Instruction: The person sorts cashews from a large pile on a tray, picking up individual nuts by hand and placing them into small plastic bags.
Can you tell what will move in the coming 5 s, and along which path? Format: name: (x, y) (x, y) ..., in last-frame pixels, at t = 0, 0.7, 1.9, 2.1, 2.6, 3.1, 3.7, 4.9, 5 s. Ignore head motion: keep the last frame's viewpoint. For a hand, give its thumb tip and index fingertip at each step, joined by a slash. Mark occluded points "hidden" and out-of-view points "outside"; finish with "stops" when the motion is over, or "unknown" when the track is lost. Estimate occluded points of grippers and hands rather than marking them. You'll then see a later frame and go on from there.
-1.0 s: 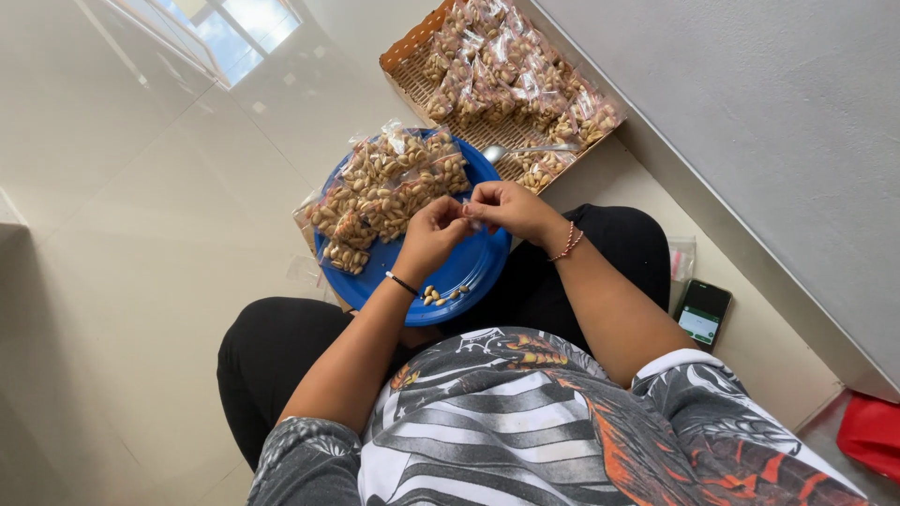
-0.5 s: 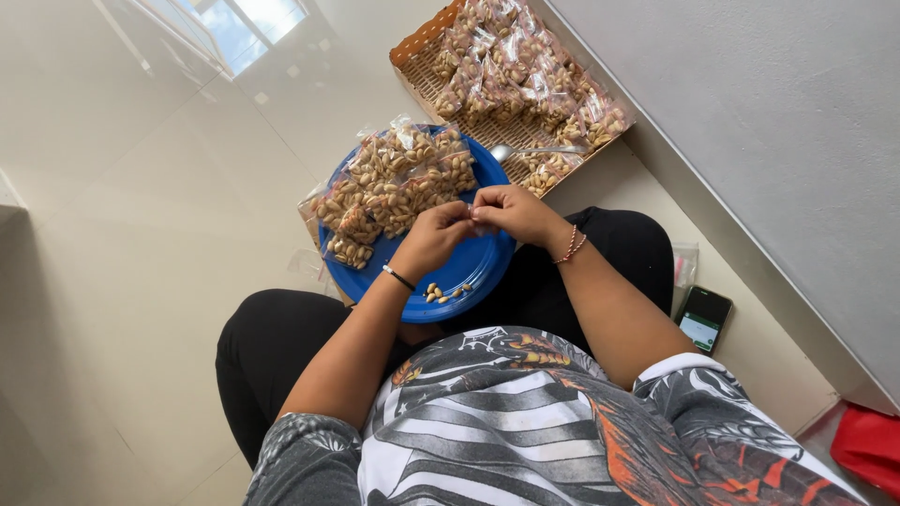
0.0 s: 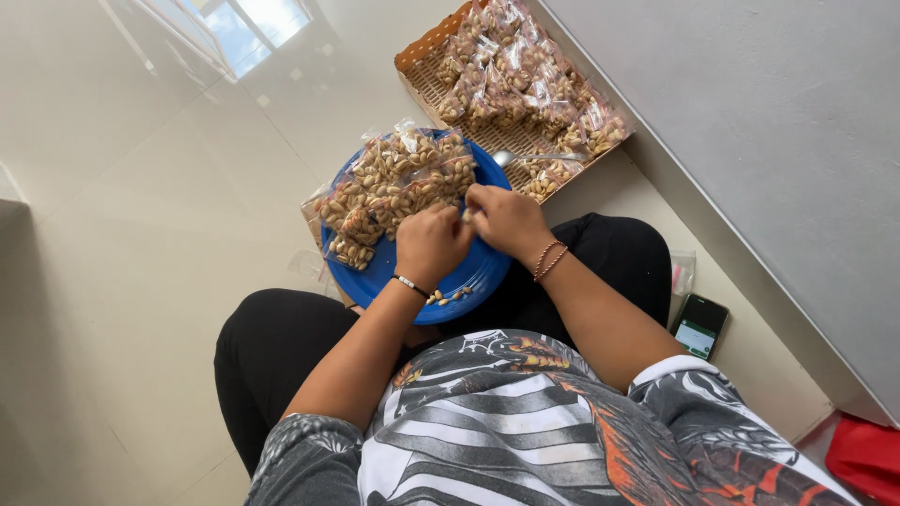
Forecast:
small plastic bag of cashews: (465, 215) (445, 209) (590, 139) (592, 132) (572, 133) stops
small plastic bag of cashews: (551, 176) (551, 176) (551, 176) (551, 176) (537, 171) (542, 146) (441, 220) (444, 231) (445, 227)
left hand: (461, 225)/(453, 231) (453, 212)/(446, 200) (380, 242)/(352, 201) (379, 241)/(349, 201) (369, 233)/(331, 197) (382, 224)/(359, 196) (440, 220)/(439, 214) (462, 254)/(447, 213) (454, 241)/(453, 227)
right hand: (479, 214)/(476, 212) (455, 210)/(457, 202) (575, 166)/(577, 155) (561, 171)/(574, 137) (540, 180)/(549, 168) (545, 160)/(564, 140) (474, 213)/(470, 211) (467, 222)/(456, 223) (463, 207)/(448, 193)

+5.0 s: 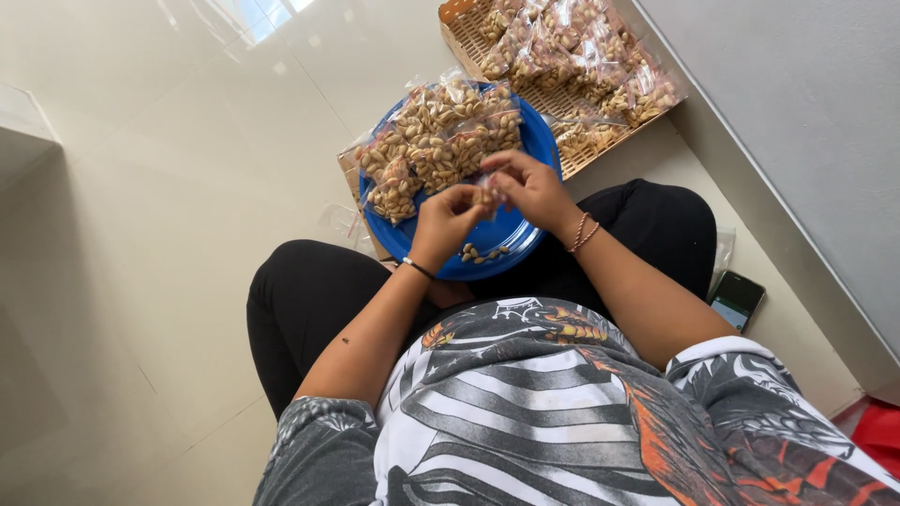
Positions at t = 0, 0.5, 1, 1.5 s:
small plastic bag of cashews: (487, 198) (477, 184) (525, 137) (601, 87)
left hand: (488, 212)/(487, 197) (476, 196)/(470, 179) (473, 192)/(468, 171) (474, 197)/(471, 180)
right hand: (500, 177)/(485, 161) (490, 190)/(483, 177) (535, 144)/(539, 128) (613, 90)/(611, 91)

